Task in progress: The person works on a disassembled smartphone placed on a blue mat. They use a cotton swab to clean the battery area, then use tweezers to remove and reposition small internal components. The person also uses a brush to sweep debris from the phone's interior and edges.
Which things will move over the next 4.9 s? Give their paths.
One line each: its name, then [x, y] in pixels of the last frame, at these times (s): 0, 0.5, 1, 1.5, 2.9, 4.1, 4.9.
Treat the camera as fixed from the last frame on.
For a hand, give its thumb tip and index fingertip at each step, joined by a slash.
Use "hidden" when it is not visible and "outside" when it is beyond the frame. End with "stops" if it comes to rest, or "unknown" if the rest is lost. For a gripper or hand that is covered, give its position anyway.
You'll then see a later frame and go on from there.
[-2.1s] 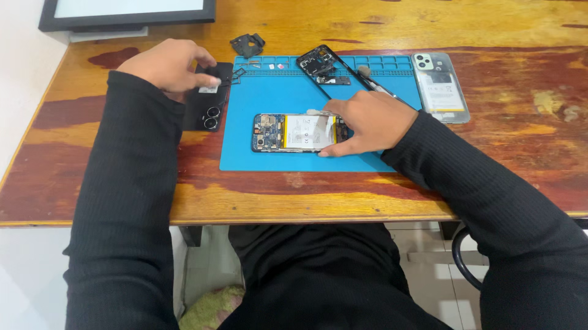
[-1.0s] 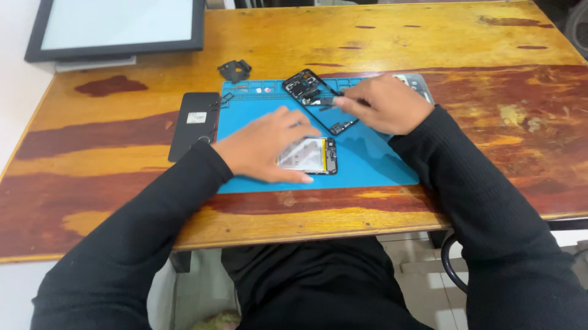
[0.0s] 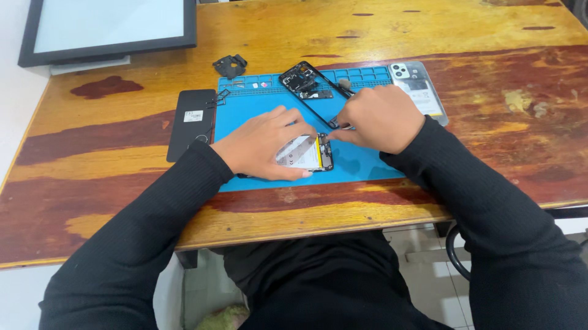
opened smartphone with exposed battery: [289, 154] [293, 155] [289, 156] [287, 156] [286, 155] [287, 154] [268, 147]
flat silver pry tool: [342, 130] [338, 133] [335, 135] [339, 134] [336, 133] [345, 127] [351, 122]
left hand: [305, 177]/[311, 137] [305, 178]/[310, 135] [304, 179]/[311, 139] [304, 178]/[310, 138] [305, 177]/[311, 136] [305, 174]/[322, 138] [291, 137]/[262, 104]

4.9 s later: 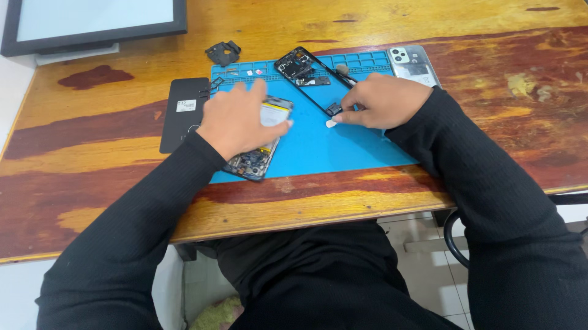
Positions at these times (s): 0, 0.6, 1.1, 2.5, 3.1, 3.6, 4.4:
opened smartphone with exposed battery: [265, 138] [256, 141] [258, 141] [249, 132] [272, 129] stops
flat silver pry tool: [349, 112] [293, 181] [290, 187] [313, 125] [320, 116] [331, 119] [323, 125]
left hand: [288, 127]/[258, 93] [248, 78]/[230, 87] [275, 116]/[277, 108] [249, 165]/[264, 121] [289, 153]/[273, 112] [286, 164]/[275, 113] [286, 162]/[275, 112]
right hand: [336, 121]/[350, 121] [285, 211]/[258, 182] [270, 224]/[243, 189] [311, 134]/[310, 125] [308, 125]/[317, 116] [312, 133]/[329, 124] [312, 135]/[325, 126]

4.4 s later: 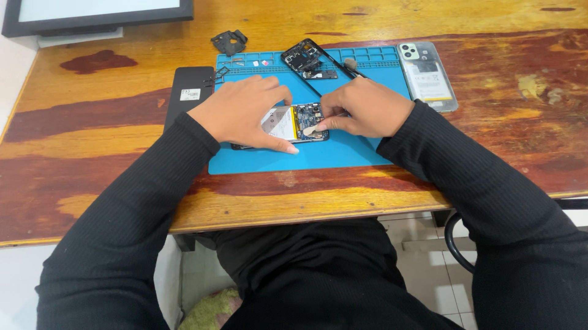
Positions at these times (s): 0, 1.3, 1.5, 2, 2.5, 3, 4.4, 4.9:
flat silver pry tool: [331, 120] [331, 118] [331, 117] [333, 114] [332, 115] [332, 112] [339, 76] [341, 79]
left hand: [291, 156]/[282, 105] [293, 154]/[283, 105] [293, 155]/[283, 106] [292, 155]/[304, 103] stops
right hand: [319, 130]/[332, 121] [322, 124]/[337, 119] [318, 125]/[333, 120] [318, 124]/[329, 116] [318, 125]/[328, 118] [320, 119]/[333, 113] [351, 60]/[347, 67] [353, 62]/[350, 70]

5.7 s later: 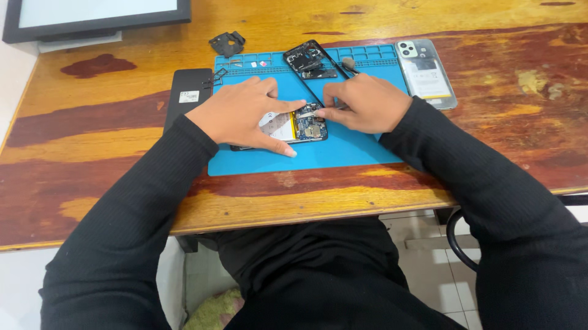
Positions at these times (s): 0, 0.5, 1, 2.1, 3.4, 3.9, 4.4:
right hand: [322, 116]/[335, 110] [319, 112]/[329, 112] [318, 110]/[330, 112] [321, 121]/[326, 117] [320, 122]/[329, 123] stops

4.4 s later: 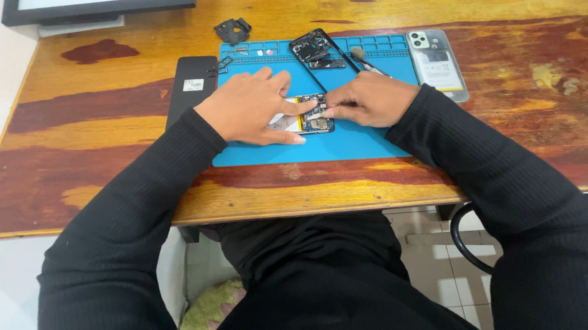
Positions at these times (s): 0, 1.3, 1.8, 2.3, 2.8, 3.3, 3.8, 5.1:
flat silver pry tool: [326, 113] [326, 111] [333, 104] [340, 106] [341, 98] [355, 76] [390, 56] hidden
black-handled brush: [375, 70] [375, 70] [375, 70] [375, 70] [375, 70] [375, 70] [375, 70] [355, 52]
left hand: [299, 144]/[309, 109] [299, 144]/[306, 108] [299, 147]/[308, 112] [301, 146]/[300, 120] [304, 142]/[301, 127] [293, 128]/[281, 113] [281, 112]/[275, 108] [295, 135]/[306, 111]
right hand: [328, 115]/[335, 117] [325, 116]/[329, 116] [335, 108]/[359, 110] [334, 113]/[351, 115] [333, 106]/[350, 105] [350, 82]/[354, 75] [400, 58]/[403, 53] [367, 69]/[362, 42]

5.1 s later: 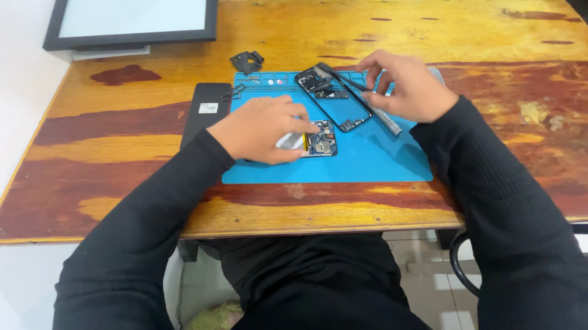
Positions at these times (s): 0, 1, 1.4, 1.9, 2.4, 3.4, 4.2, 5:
black-handled brush: [360, 87] [367, 123] [368, 122] [366, 123] [365, 126] [362, 121] [361, 121] [359, 129]
left hand: [302, 155]/[313, 134] [301, 175]/[297, 146] [300, 179]/[299, 145] [301, 185]/[300, 149] [295, 191]/[301, 147] [294, 190]/[298, 148] [296, 188]/[301, 144] [297, 185]/[299, 145]
right hand: [369, 98]/[365, 74] [357, 130]/[348, 126] [354, 129]/[347, 126] [353, 131]/[347, 128] [354, 133]/[349, 131] [353, 127]/[348, 123] [354, 128]/[349, 124] [354, 135]/[349, 132]

